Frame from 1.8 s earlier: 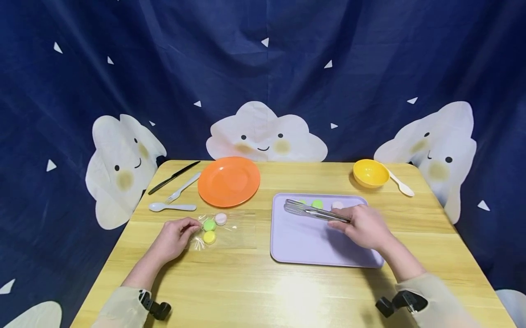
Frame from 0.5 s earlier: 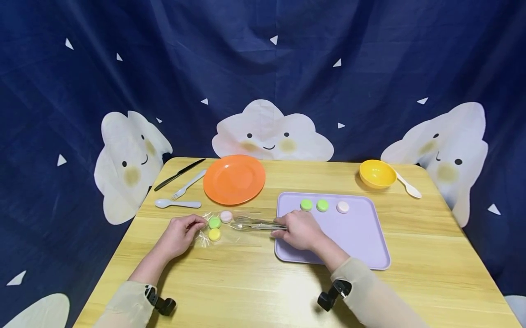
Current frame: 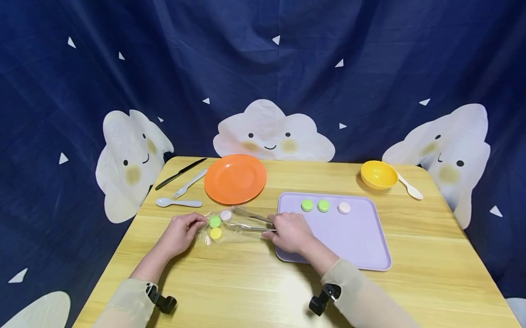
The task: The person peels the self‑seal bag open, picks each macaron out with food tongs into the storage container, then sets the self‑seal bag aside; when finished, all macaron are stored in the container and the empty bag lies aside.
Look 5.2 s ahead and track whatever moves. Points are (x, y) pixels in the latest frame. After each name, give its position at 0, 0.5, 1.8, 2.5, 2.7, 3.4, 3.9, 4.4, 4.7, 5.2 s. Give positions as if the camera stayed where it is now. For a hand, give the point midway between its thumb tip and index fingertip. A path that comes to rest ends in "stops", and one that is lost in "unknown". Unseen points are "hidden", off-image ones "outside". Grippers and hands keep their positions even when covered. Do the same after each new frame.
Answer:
metal food tongs: (251, 222) (244, 219) (279, 220) (331, 221) (336, 225) (336, 232) (296, 224) (267, 221) (256, 223) (244, 232)
pale pink macaron: (226, 215) (223, 212) (252, 213) (299, 212) (305, 216) (307, 225) stops
right hand: (266, 232) (258, 232) (292, 233) (343, 237) (350, 241) (349, 245) (306, 233) (277, 228) (265, 229) (255, 235)

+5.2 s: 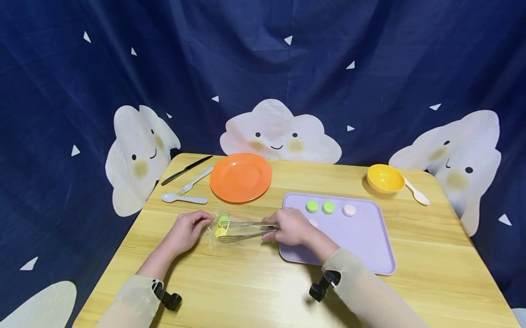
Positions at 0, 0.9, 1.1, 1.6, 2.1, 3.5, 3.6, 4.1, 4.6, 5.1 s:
metal food tongs: (249, 231) (260, 226) (271, 225) (315, 221) (354, 227) (331, 228) (325, 228) (291, 224) (273, 224) (256, 224)
yellow macaron: (220, 232) (234, 226) (245, 224) (284, 216) (321, 218) (332, 227) stops
right hand: (260, 234) (271, 230) (283, 230) (327, 230) (364, 238) (341, 239) (336, 237) (303, 231) (284, 232) (271, 235)

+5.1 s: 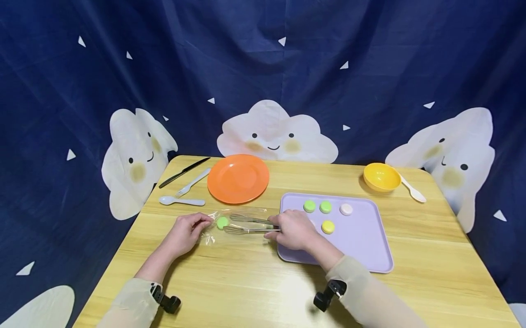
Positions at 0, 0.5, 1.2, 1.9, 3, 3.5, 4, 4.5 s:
metal food tongs: (253, 225) (246, 225) (259, 223) (309, 220) (381, 233) (382, 241) (387, 235) (415, 227)
green macaron: (223, 222) (223, 222) (236, 221) (280, 213) (348, 219) (350, 227) stops
right hand: (269, 235) (260, 236) (275, 232) (321, 229) (394, 245) (394, 253) (398, 248) (421, 245)

